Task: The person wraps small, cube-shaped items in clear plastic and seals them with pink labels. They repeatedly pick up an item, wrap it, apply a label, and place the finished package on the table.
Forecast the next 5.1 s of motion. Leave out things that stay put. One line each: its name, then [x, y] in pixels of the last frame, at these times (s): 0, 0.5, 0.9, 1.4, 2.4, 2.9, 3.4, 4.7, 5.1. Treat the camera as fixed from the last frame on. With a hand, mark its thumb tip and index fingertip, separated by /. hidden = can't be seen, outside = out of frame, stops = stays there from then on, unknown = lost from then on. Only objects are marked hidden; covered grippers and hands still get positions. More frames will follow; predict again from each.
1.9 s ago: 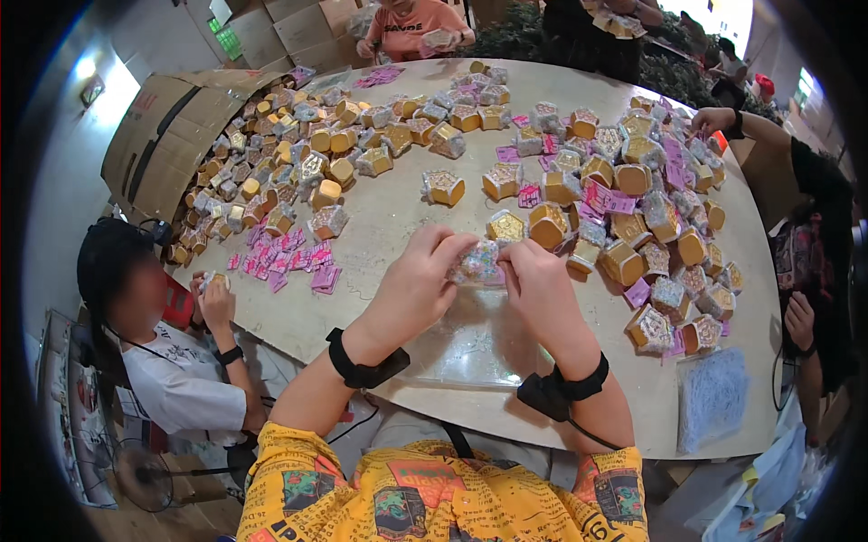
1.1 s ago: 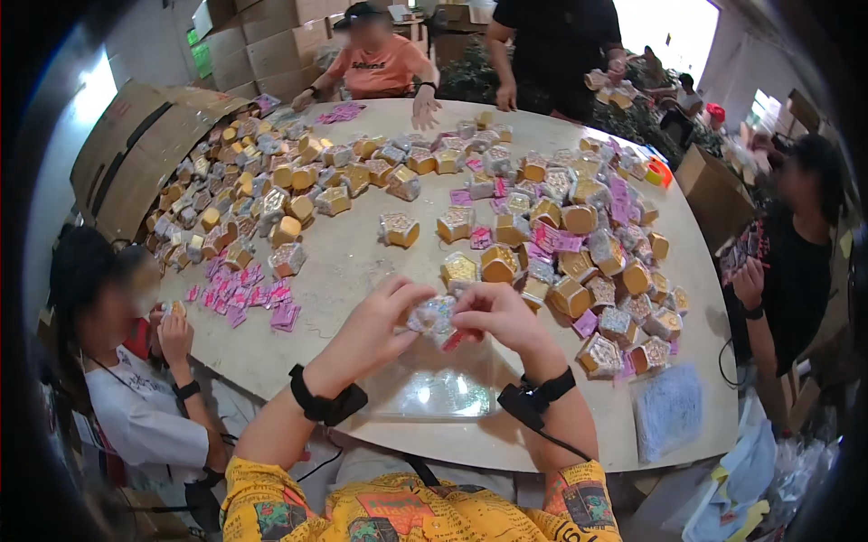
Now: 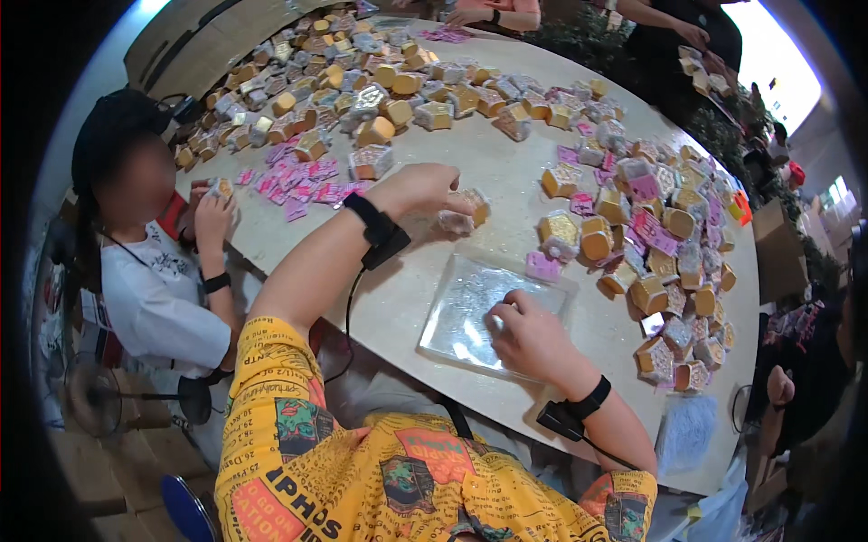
pink label tag: hidden hidden hidden [338, 203] [493, 282] [487, 276] [494, 277] [524, 318] [524, 342]
left hand: [464, 208]/[448, 183] [351, 225]/[349, 212] [360, 207]/[357, 207] [345, 182]/[345, 188] [471, 274]/[493, 261] [481, 282]/[502, 269] [489, 280]/[507, 269] [516, 298]/[517, 295] [515, 334]/[534, 316]
right hand: [501, 338]/[501, 324] [505, 334]/[505, 331] [514, 329]/[516, 324] [522, 318]/[518, 305] [525, 311]/[518, 294] [532, 326]/[519, 302] [529, 319]/[524, 301] [539, 301]/[538, 294] [545, 317]/[545, 315]

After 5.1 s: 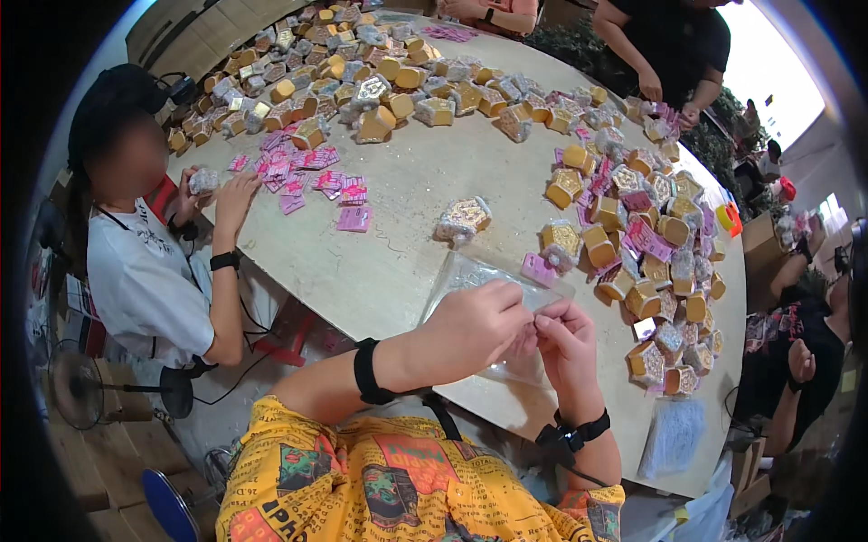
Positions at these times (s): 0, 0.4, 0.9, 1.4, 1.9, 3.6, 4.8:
gold house-shaped ornament: [462, 221] [462, 221] [462, 221] [462, 221] [462, 188] [471, 183] [523, 197]
left hand: [515, 333]/[535, 316] [507, 324]/[523, 308] [508, 302]/[505, 302] [520, 278]/[511, 270] [467, 185]/[459, 161] [448, 167]/[461, 172] [463, 187]/[476, 196]
right hand: [543, 317]/[543, 315] [530, 325]/[527, 326] [526, 320]/[524, 299] [546, 303]/[549, 284] [567, 269]/[571, 265] [498, 212]/[500, 206] [548, 204]/[544, 210]

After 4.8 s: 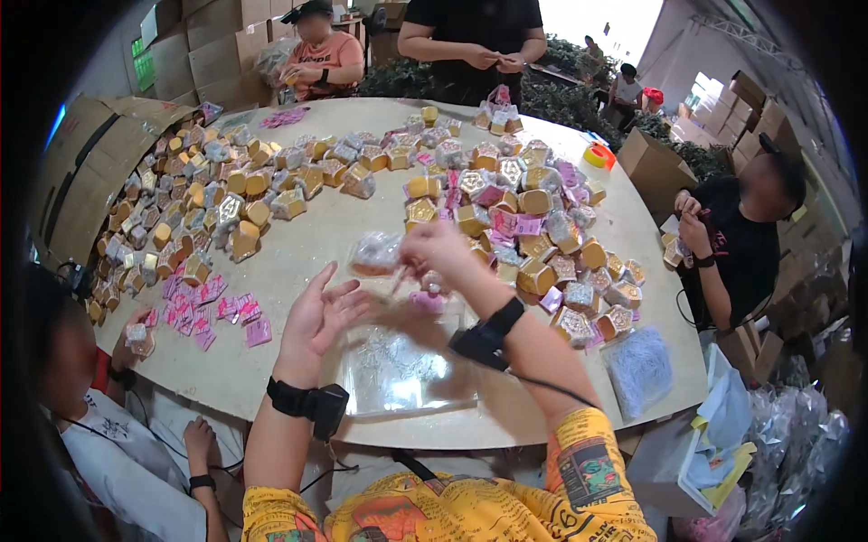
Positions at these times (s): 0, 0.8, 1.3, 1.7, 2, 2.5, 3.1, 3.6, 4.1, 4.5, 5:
pink label tag: [258, 332] [258, 332] [258, 332] [258, 332] [258, 332] [259, 336] [315, 287] [312, 289] [315, 294] [328, 295] [335, 295]
left hand: [327, 267]/[344, 268] [373, 377]/[375, 361] [393, 378]/[395, 359] [393, 372]/[391, 366] [347, 344]/[340, 330] [257, 348]/[255, 322] [312, 288]/[321, 282] [308, 293]/[317, 288] [312, 300]/[320, 297] [319, 302]/[333, 299] [326, 295]/[340, 296]
right hand: [402, 246]/[402, 252] [438, 357]/[429, 351] [426, 360]/[424, 355] [416, 359]/[416, 356] [418, 347]/[415, 342] [403, 342]/[403, 339] [368, 290]/[369, 286] [350, 301]/[352, 300] [380, 306]/[379, 296] [362, 323]/[361, 314] [362, 316]/[363, 328]

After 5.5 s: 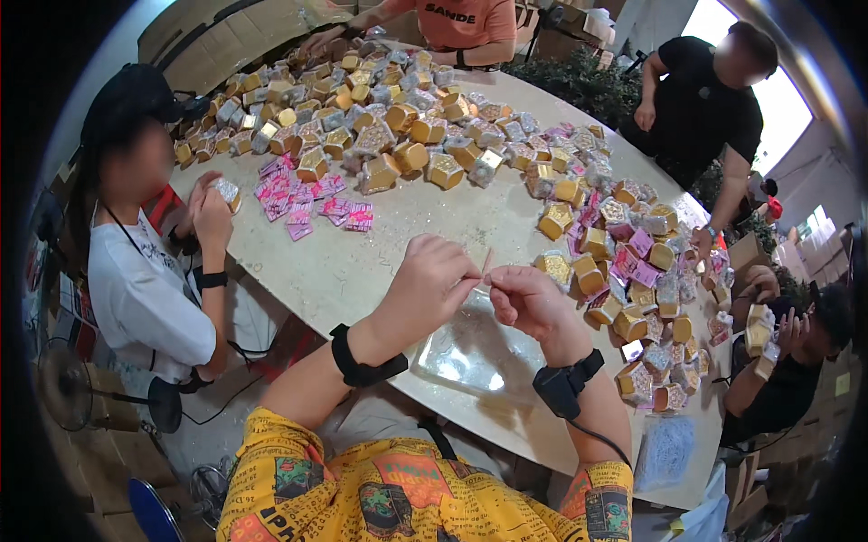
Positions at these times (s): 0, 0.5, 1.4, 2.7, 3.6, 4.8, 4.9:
gold house-shaped ornament: hidden hidden hidden [506, 195] [536, 239] [539, 260] [530, 263]
pink label tag: [486, 263] [496, 274] [536, 289] hidden [557, 293] [560, 296] [551, 298]
left hand: [472, 285]/[473, 276] [488, 269]/[485, 270] [523, 281]/[520, 276] [513, 193]/[515, 178] [533, 227]/[528, 215] [531, 255]/[529, 235] [526, 258]/[526, 238]
right hand: [496, 272]/[489, 284] [511, 275]/[507, 267] [536, 285]/[534, 287] [599, 263]/[602, 257] [557, 260]/[559, 259] [544, 281]/[549, 288] [537, 284]/[543, 292]

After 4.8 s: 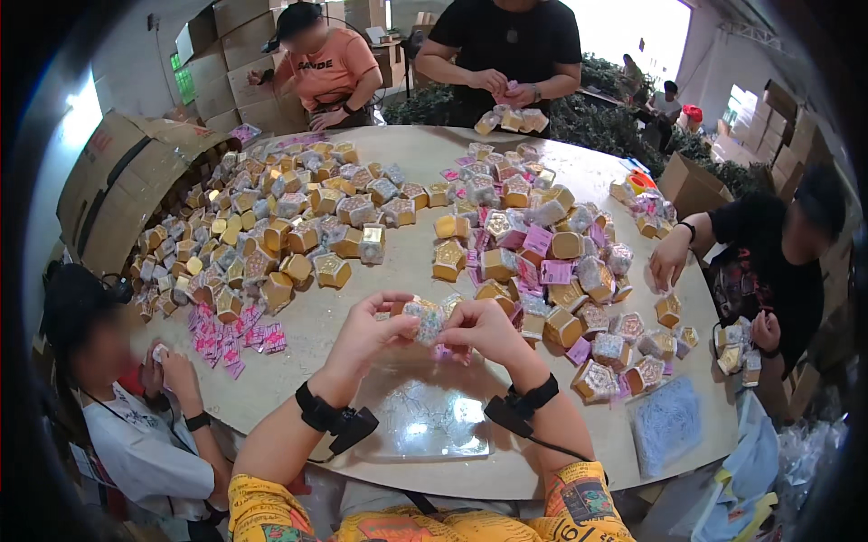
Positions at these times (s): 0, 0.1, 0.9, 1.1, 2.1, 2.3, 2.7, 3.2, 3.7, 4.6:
left hand: [414, 320]/[412, 299] [411, 325]/[410, 303] [350, 428]/[343, 401] [355, 430]/[345, 403] [357, 415]/[346, 400] [354, 409]/[345, 398] [353, 406]/[345, 399] [352, 404]/[346, 400] [295, 342]/[292, 339] [277, 336]/[273, 326]
right hand: [439, 338]/[449, 341] [434, 343]/[445, 347] [506, 315]/[502, 274] [516, 290]/[515, 260] [465, 376]/[460, 362] [447, 416]/[445, 407] [453, 408]/[451, 401] [464, 409]/[463, 403] [458, 413]/[452, 410] [436, 404]/[432, 401]

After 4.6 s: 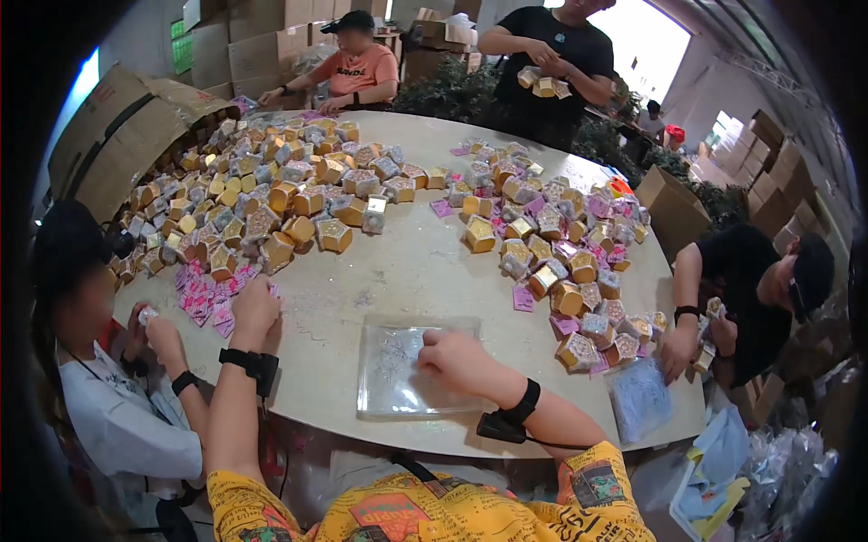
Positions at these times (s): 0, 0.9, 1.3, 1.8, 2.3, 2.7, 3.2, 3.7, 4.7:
gold house-shaped ornament: [374, 214] [374, 214] [374, 214] [374, 214] [374, 214] [374, 214] [374, 214] [374, 214] [372, 234]
pink label tag: [273, 291] [357, 300] [371, 297] [384, 298] [418, 313] [439, 324] hidden hidden hidden
left hand: [272, 295]/[268, 285] [346, 293]/[357, 279] [359, 277]/[369, 275] [396, 284]/[388, 283] [423, 298]/[415, 295] [430, 303]/[441, 290] [429, 310]/[424, 305] [451, 302]/[447, 297] [352, 225]/[359, 229]
right hand: [434, 363]/[430, 360] [403, 291]/[402, 288] [402, 301]/[397, 299] [414, 282]/[413, 279] [444, 288]/[435, 285] [441, 303]/[434, 305] [443, 310]/[440, 307] [462, 308]/[460, 306] [458, 278]/[456, 277]

